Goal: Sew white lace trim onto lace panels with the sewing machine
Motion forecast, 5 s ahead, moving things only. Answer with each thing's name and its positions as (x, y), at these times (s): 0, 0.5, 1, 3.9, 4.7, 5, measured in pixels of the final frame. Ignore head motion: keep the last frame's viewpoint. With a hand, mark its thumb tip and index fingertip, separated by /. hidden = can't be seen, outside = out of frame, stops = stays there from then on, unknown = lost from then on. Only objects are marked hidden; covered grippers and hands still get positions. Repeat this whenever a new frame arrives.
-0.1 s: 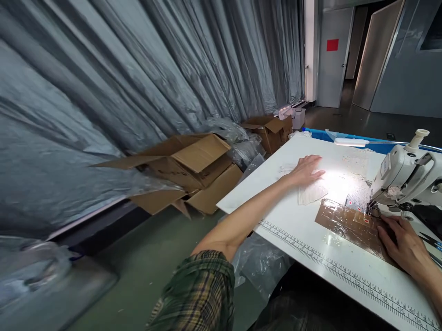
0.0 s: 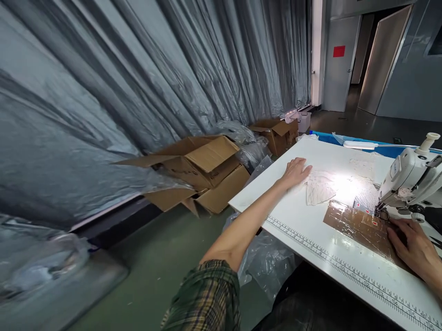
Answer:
white lace panel: (314, 184) (311, 184) (312, 185) (381, 235) (363, 233) (360, 232)
left hand: (312, 168)/(310, 163) (303, 172)/(304, 173) (318, 179)/(319, 185) (362, 232)/(366, 227) (360, 224)/(361, 205) (358, 223)/(357, 205)

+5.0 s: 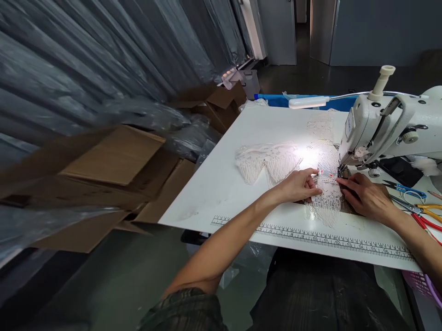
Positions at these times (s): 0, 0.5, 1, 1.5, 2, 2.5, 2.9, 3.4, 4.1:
left hand: (323, 194)/(321, 173) (326, 196)/(320, 173) (323, 195)/(319, 174) (322, 195)/(320, 174) (329, 184)/(329, 183) (333, 193)/(332, 182) (333, 186)/(332, 177) (334, 187)/(336, 176) (335, 187)/(333, 186)
right hand: (343, 189)/(334, 179) (347, 195)/(333, 187) (347, 204)/(334, 200) (347, 203)/(332, 199) (346, 204)/(332, 199) (345, 203)/(332, 198) (346, 194)/(333, 189) stops

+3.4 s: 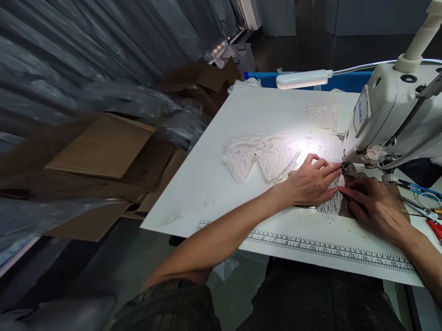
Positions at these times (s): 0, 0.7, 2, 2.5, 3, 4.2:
white lace panel: (331, 192) (332, 195) (333, 179) (331, 173) (332, 180) (333, 180)
left hand: (338, 188)/(340, 174) (339, 189)/(337, 185) (333, 167)/(339, 158) (333, 157)/(335, 150) (339, 192)/(332, 192) (339, 195)/(339, 195)
right hand: (350, 199)/(337, 189) (352, 197)/(337, 190) (352, 195)/(339, 182) (357, 194)/(347, 179) (359, 195)/(348, 185) (352, 208)/(336, 203)

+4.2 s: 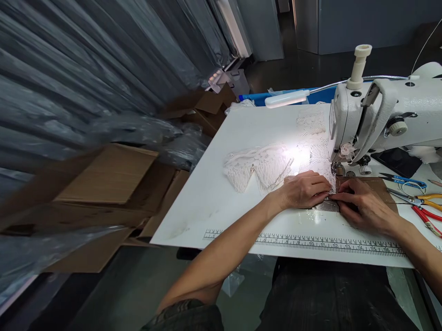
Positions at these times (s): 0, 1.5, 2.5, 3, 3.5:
white lace panel: (323, 179) (321, 174) (314, 163) stops
left hand: (329, 192)/(331, 192) (326, 204)/(325, 199) (327, 200)/(328, 183) (329, 199)/(329, 178) (329, 197)/(330, 174)
right hand: (342, 202)/(329, 199) (340, 191)/(330, 186) (341, 187)/(331, 181) (341, 186)/(331, 177) (350, 165)/(344, 176)

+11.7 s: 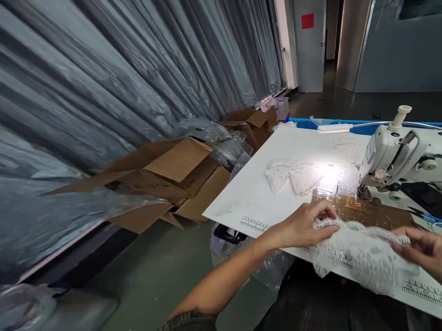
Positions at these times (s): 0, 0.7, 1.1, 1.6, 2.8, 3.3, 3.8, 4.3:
white lace panel: (363, 253) (357, 222) (357, 223) (344, 220) (338, 217) (335, 216) stops
left hand: (336, 227)/(334, 220) (353, 183)/(353, 186) (345, 182)/(350, 183) (349, 208)/(345, 201) (334, 208)/(336, 193) (333, 205)/(333, 191) stops

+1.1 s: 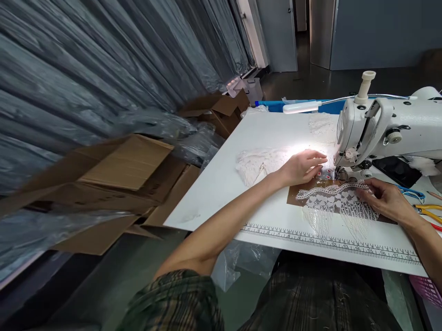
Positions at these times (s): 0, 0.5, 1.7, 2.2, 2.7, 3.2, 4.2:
white lace panel: (336, 205) (321, 205) (317, 203) (314, 202) stops
left hand: (321, 167)/(327, 167) (324, 194)/(322, 186) (312, 195)/(314, 179) (311, 192)/(312, 177) (313, 191)/(309, 174) (311, 191)/(310, 176) (306, 190)/(308, 174)
right hand: (357, 189)/(360, 192) (323, 187)/(324, 186) (338, 197)/(327, 187) (337, 197)/(326, 187) (340, 196)/(327, 188) (343, 196)/(330, 191) (337, 206)/(323, 202)

